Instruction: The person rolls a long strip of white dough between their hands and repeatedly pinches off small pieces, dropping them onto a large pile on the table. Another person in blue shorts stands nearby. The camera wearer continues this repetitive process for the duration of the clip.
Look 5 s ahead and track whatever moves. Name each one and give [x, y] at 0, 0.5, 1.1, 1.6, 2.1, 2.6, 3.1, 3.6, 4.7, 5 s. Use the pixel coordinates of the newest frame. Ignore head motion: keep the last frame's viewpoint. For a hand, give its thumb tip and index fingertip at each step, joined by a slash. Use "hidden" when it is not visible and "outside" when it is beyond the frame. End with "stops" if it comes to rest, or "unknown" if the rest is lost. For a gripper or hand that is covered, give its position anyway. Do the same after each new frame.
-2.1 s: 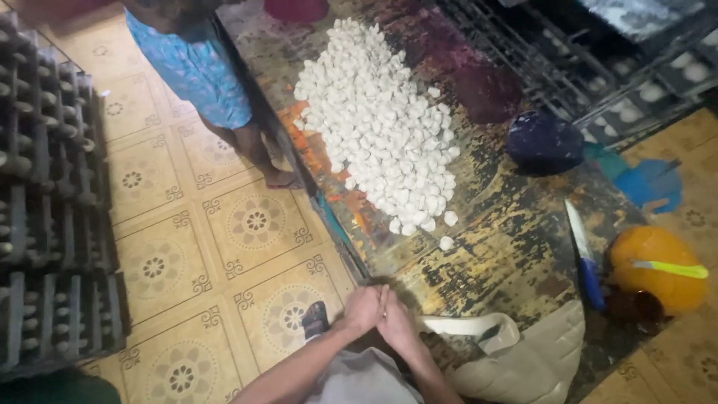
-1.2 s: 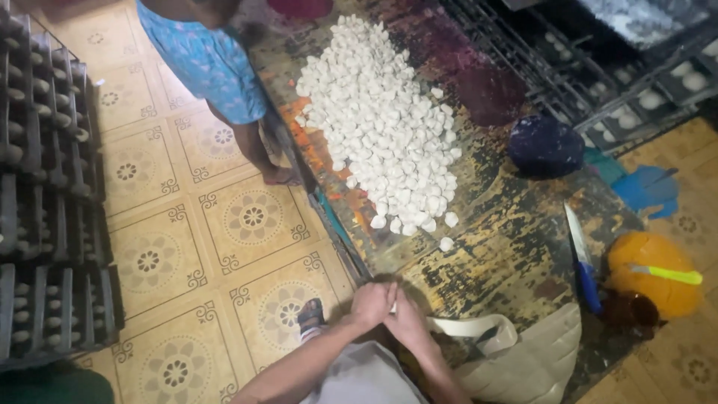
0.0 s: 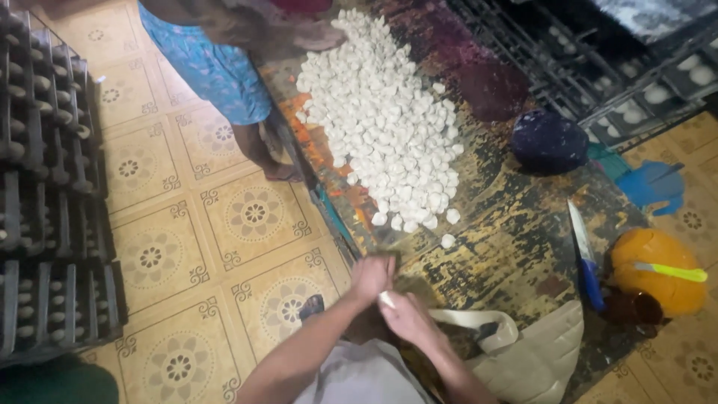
left hand: [379, 270]/[389, 276] [393, 284]/[391, 296] [416, 289]/[422, 261] [388, 260]/[386, 284] [392, 281]/[395, 291] [409, 235]/[403, 253] [396, 260]/[395, 282] [396, 284]/[394, 302] [396, 270]/[391, 294] [411, 257]/[404, 230]
right hand: [385, 300]/[384, 314] [381, 300]/[382, 296] [397, 285]/[403, 261] [389, 299]/[385, 301] [388, 303]/[395, 283] [403, 278]/[399, 286] [390, 301]/[394, 309] [383, 313]/[396, 287] [391, 300]/[391, 306] [400, 280]/[408, 269]

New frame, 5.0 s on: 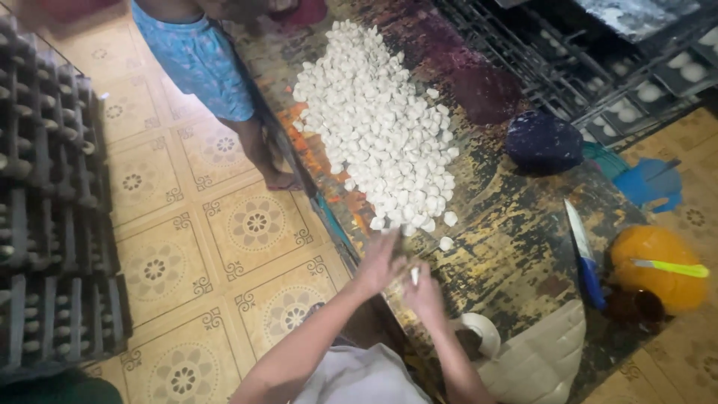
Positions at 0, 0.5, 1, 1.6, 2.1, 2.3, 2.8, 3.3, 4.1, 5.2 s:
long white dough strip: [467, 321] [457, 324] [458, 325] [462, 325] [459, 324] [465, 327] [459, 327] [457, 328] [457, 323] [450, 322]
left hand: [411, 258]/[405, 231] [397, 270]/[392, 296] [395, 286]/[392, 299] [417, 261]/[410, 239] [400, 270]/[398, 292] [414, 251]/[405, 232] [403, 274]/[400, 296] [403, 293]/[402, 297] [411, 285]/[407, 301] [406, 271]/[404, 295]
right hand: [401, 280]/[409, 270] [392, 301]/[392, 311] [391, 304]/[397, 285] [405, 291]/[412, 270] [397, 307]/[394, 312] [410, 287]/[412, 288] [398, 290]/[397, 303] [401, 306]/[405, 293] [402, 312]/[408, 294] [404, 305]/[404, 312]

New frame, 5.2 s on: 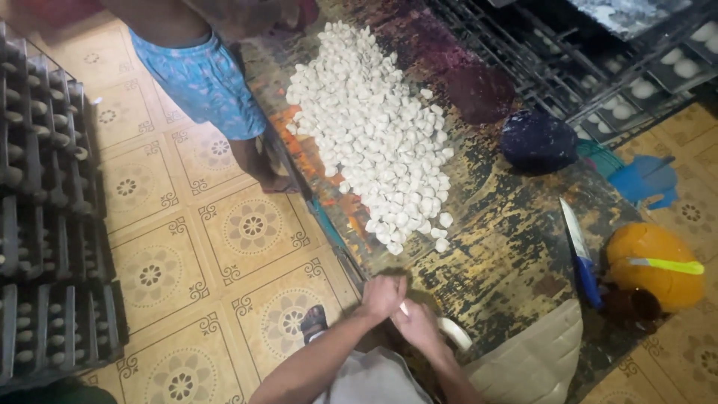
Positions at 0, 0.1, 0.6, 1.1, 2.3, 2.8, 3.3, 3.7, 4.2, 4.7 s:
long white dough strip: [445, 325] [451, 327] [443, 324] [417, 281] [419, 314] [419, 276] [415, 301] [410, 299] [412, 303] [410, 309]
left hand: [401, 275]/[399, 298] [402, 257]/[402, 278] [399, 299]/[400, 315] [423, 274]/[421, 250] [394, 288]/[400, 300] [421, 259]/[418, 243] [416, 276]/[415, 293] [414, 275]/[404, 295] [422, 304]/[423, 292] [415, 281]/[405, 305]
right hand: [399, 309]/[400, 316] [402, 312]/[396, 305] [396, 302]/[398, 306] [398, 287]/[412, 265] [395, 296]/[394, 308] [405, 285]/[415, 266] [408, 307]/[412, 282] [403, 287]/[405, 304] [404, 298]/[408, 280] [403, 310]/[404, 315]

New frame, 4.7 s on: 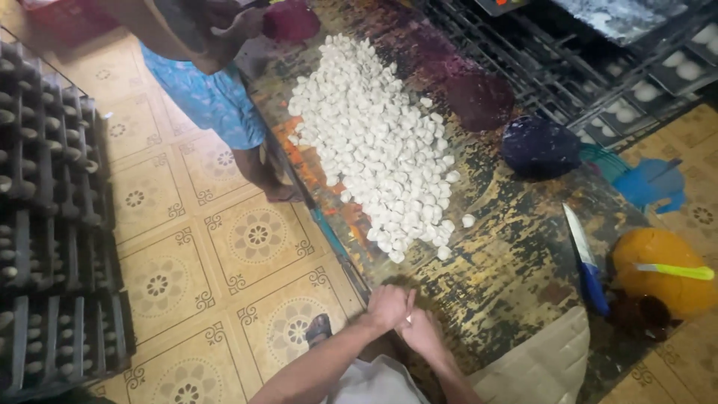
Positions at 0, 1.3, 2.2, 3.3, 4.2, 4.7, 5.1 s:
long white dough strip: [408, 319] [414, 299] [387, 312] [410, 315] [410, 332] [384, 320] [450, 342]
left hand: [413, 290]/[403, 315] [417, 257]/[409, 230] [412, 230]/[409, 235] [411, 289]/[403, 313] [410, 308]/[403, 333] [400, 273]/[403, 277] [404, 307]/[407, 302]
right hand: [402, 320]/[403, 325] [398, 297]/[406, 281] [381, 312]/[383, 306] [404, 304]/[404, 316] [398, 347]/[405, 314] [384, 329]/[385, 336] [438, 334]/[447, 353]

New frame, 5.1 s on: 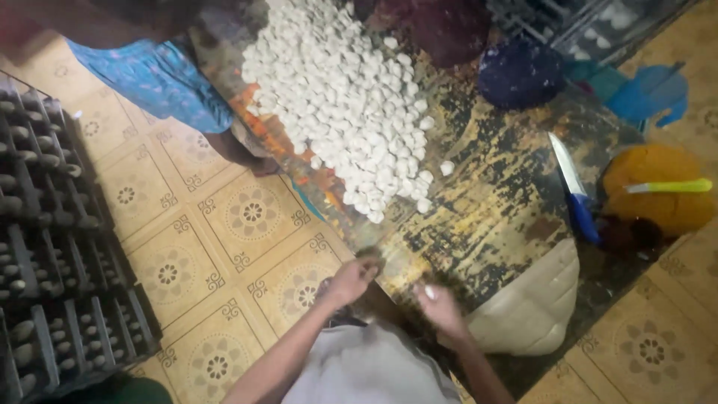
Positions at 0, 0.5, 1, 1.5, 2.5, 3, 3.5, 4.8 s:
pile of small white dough pieces: [340, 101] [340, 101] [330, 95] [326, 84] [323, 79] [336, 89] stops
left hand: [377, 268]/[382, 261] [375, 204]/[366, 171] [361, 136]/[372, 104] [357, 53]/[364, 40] [365, 152]/[350, 158] [386, 148]/[387, 138] [419, 239]/[415, 237] [467, 260]/[470, 251]
right hand: [418, 287]/[428, 304] [424, 235]/[442, 220] [394, 178]/[402, 173] [401, 115]/[402, 113] [406, 104]/[418, 93] [426, 204]/[432, 196] [422, 229]/[429, 219] [540, 276]/[559, 259]

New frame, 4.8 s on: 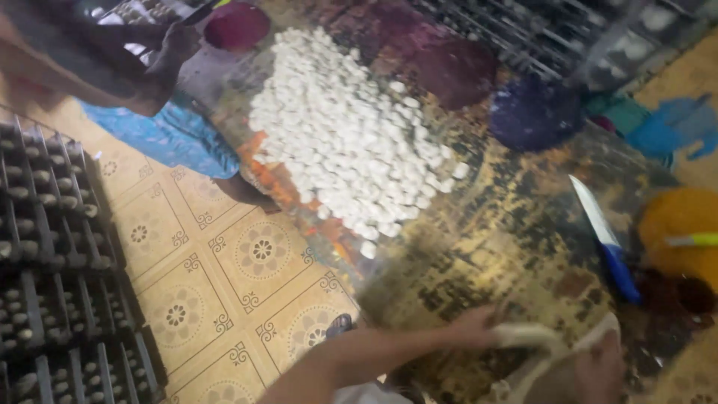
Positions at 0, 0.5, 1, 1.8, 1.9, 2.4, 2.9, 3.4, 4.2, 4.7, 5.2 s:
long white dough strip: [536, 339] [420, 329] [443, 333] [451, 329] [450, 333] [457, 341] [465, 344] [471, 361] [470, 348] [468, 341] [465, 343]
left hand: [503, 334]/[505, 321] [376, 327]/[385, 298] [412, 320]/[413, 304] [388, 280]/[379, 250] [373, 324]/[368, 286] [348, 312]/[351, 328] [365, 304]/[364, 330] [355, 307]/[365, 313] [365, 306]/[361, 333] [373, 334]/[384, 327] [366, 299]/[366, 329]

